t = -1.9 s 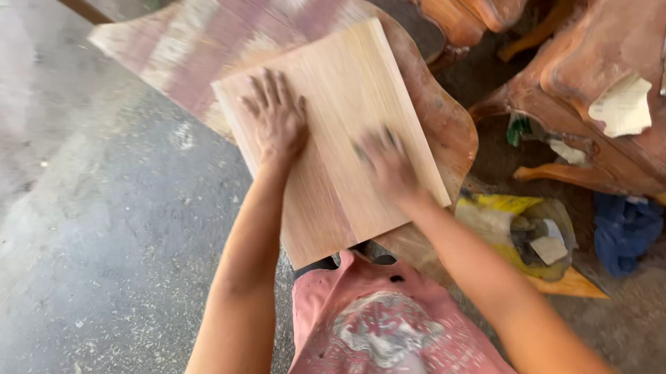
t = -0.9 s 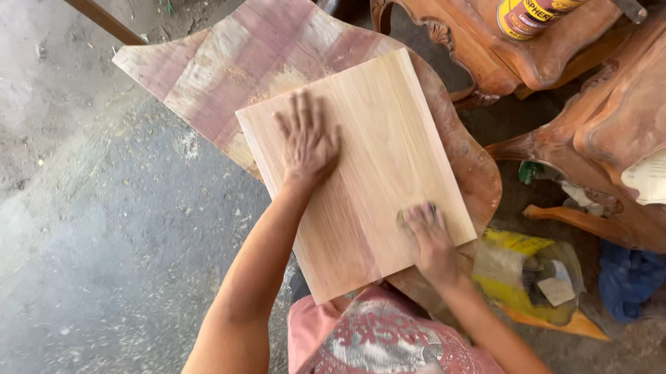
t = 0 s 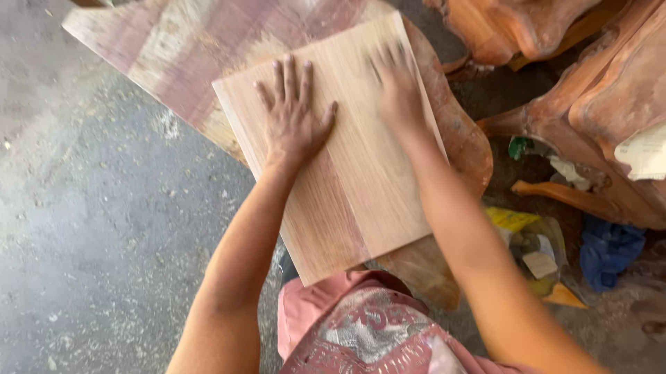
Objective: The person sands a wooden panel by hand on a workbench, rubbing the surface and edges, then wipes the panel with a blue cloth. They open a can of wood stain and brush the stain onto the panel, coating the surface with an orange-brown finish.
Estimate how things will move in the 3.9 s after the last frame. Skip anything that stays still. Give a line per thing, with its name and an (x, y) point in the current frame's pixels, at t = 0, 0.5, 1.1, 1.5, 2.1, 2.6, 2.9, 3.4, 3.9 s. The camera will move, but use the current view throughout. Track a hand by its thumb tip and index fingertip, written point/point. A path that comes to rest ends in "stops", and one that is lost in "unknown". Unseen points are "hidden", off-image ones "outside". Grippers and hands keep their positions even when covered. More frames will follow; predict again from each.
light wooden panel: (335, 148) (336, 151) (345, 146) (355, 149) (381, 184) (384, 188) (383, 189) (384, 193) (384, 194)
folded piece of sandpaper: (387, 60) (377, 27) (419, 102) (405, 149) (344, 167) (334, 129) (457, 211) (441, 145) (424, 112)
left hand: (333, 104)/(303, 61) (333, 104)/(303, 63) (335, 105)/(305, 62) (336, 99)/(314, 61) (289, 156)/(277, 149) (312, 125)/(322, 98) (313, 129)/(321, 100) (311, 133)/(320, 104) (312, 136)/(320, 107)
right hand: (377, 69)/(366, 38) (383, 53)/(366, 18) (399, 101)/(400, 70) (377, 146)/(382, 116) (344, 170)/(368, 164) (381, 165)/(399, 155) (435, 180)/(452, 163) (422, 118)/(440, 109) (419, 105)/(442, 90)

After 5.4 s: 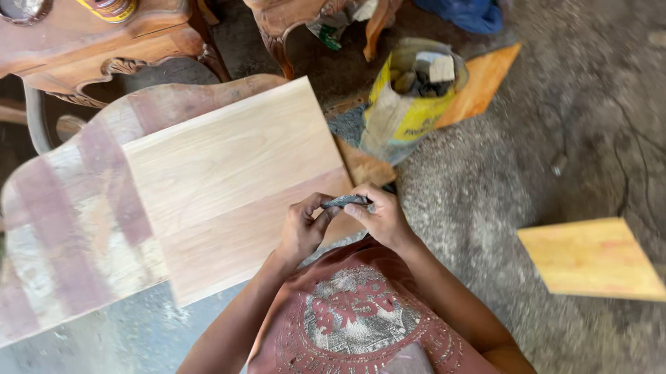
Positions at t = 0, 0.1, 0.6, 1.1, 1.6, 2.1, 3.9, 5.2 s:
light wooden panel: (237, 189) (237, 189) (237, 189) (237, 189) (237, 189) (221, 188) outside outside
folded piece of sandpaper: (343, 202) (349, 167) outside outside outside stops
blue cloth: (463, 15) (463, 15) (463, 15) (446, 4) (546, 2) (294, 236) outside hidden
left hand: (336, 209)/(335, 200) (338, 179)/(336, 171) outside (304, 150)/(290, 133) (336, 147)/(316, 130) (281, 228)/(243, 240) outside outside
right hand: (347, 205)/(350, 194) (365, 170)/(367, 158) (446, 27)/(455, 16) (447, 41)/(482, 18) outside (407, 187)/(403, 194) (397, 213)/(393, 171) (389, 50)/(406, 3)

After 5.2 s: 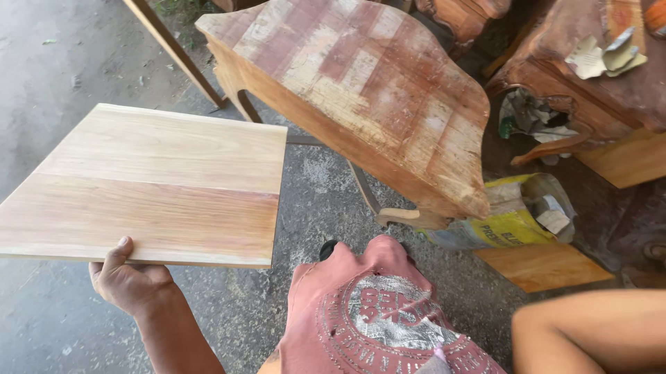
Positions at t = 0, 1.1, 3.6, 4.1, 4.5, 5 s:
light wooden panel: (151, 187) (185, 163) (394, 111) stops
blue cloth: hidden (600, 336) (526, 204) stops
can of wood stain: hidden hidden hidden (366, 91) (294, 94) (276, 80)
yellow-handled paintbrush: hidden hidden hidden (372, 79) (309, 76) (286, 64)
left hand: (127, 242)/(101, 233) (149, 216)/(111, 204) (414, 177)/(389, 151) (378, 147)/(338, 94) (310, 121)/(268, 86) (295, 108)/(254, 65)
right hand: (616, 134)/(654, 123) (628, 320)/(643, 339) unknown

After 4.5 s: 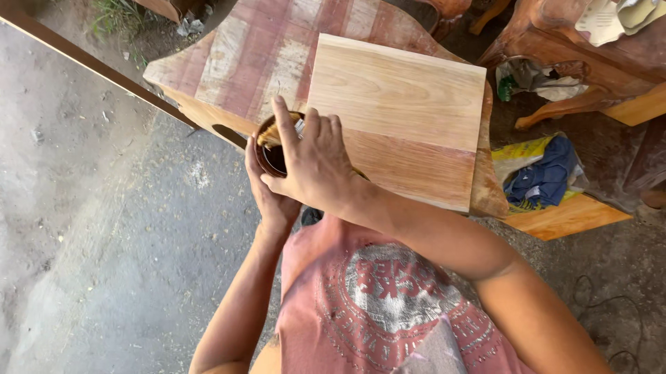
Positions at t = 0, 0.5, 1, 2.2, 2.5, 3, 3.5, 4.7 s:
can of wood stain: (283, 145) (256, 118) (267, 97) (276, 107) (281, 111) (292, 106) (281, 102) (238, 178)
yellow-handled paintbrush: (296, 128) (265, 109) (309, 98) (311, 129) (281, 114) (368, 158) (362, 198) (488, 225)
left hand: (306, 165)/(251, 137) (283, 143)/(227, 108) (280, 128)/(245, 75) (286, 137)/(256, 76) (292, 146)/(270, 85) (298, 136)/(271, 76) (291, 139)/(264, 77) (266, 208)/(211, 164)
right hand: (267, 183)/(279, 93) (282, 151)/(275, 101) (313, 124)/(321, 114) (310, 127)/(317, 122) (274, 114)/(276, 103) (383, 162)/(387, 158) (368, 196)/(369, 197) (479, 215)/(484, 216)

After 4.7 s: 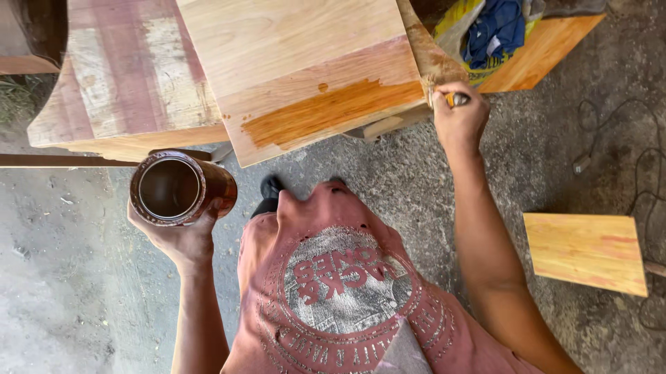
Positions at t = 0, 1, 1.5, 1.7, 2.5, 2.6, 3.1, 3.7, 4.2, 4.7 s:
can of wood stain: (175, 188) (137, 187) (113, 195) (109, 200) (137, 182) (141, 176) (145, 162) (157, 157) (168, 152) (170, 153)
yellow-handled paintbrush: (447, 99) (281, 157) (266, 133) (267, 149) (313, 149) (277, 167) (298, 110) (253, 99) (381, 75) (441, 76)
left hand: (219, 201)/(140, 190) (177, 196)/(103, 183) (155, 198)/(83, 192) (153, 202)/(78, 199) (179, 189)/(108, 179) (182, 184)/(112, 173) (186, 177)/(113, 157) (197, 169)/(124, 147) (209, 164)/(134, 141) (212, 169)/(142, 140)
right hand: (434, 94)/(439, 92) (273, 156)/(275, 151) (263, 149)/(259, 140) (264, 153)/(258, 145) (298, 144)/(300, 140) (282, 161)/(283, 155) (294, 106)/(295, 113) (268, 85)/(272, 90) (397, 65)/(396, 62) (418, 84)/(418, 81)

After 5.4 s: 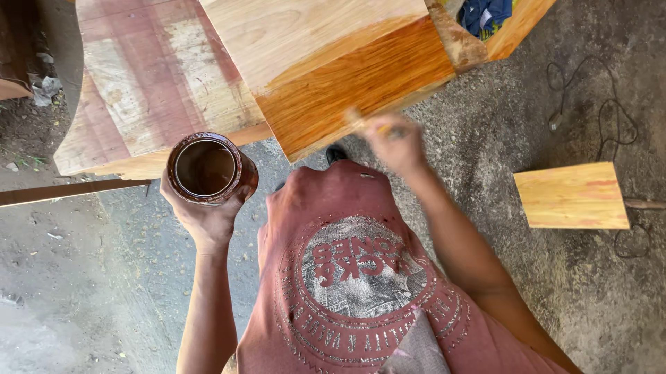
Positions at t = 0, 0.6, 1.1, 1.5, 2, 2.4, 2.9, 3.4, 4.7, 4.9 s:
can of wood stain: (207, 168) (192, 190) (195, 199) (182, 204) (189, 197) (195, 196) (182, 202) (172, 194) (174, 131) (159, 114)
yellow-handled paintbrush: (375, 127) (391, 138) (307, 181) (408, 130) (361, 154) (337, 162) (273, 170) (475, 110) (471, 51) (459, 24)
left hand: (248, 186)/(174, 165) (234, 207)/(160, 183) (234, 214)/(162, 193) (226, 214)/(148, 197) (232, 203)/(155, 192) (234, 204)/(163, 192) (221, 213)/(151, 202) (216, 207)/(142, 193) (221, 145)/(138, 129) (207, 131)/(129, 114)
right hand: (377, 128)/(378, 127) (394, 137)/(397, 138) (309, 209)/(307, 196) (417, 145)/(408, 141) (358, 177)/(358, 172) (334, 191)/(337, 186) (276, 192)/(271, 184) (484, 101)/(484, 101) (453, 48)/(458, 49) (446, 20)/(450, 23)

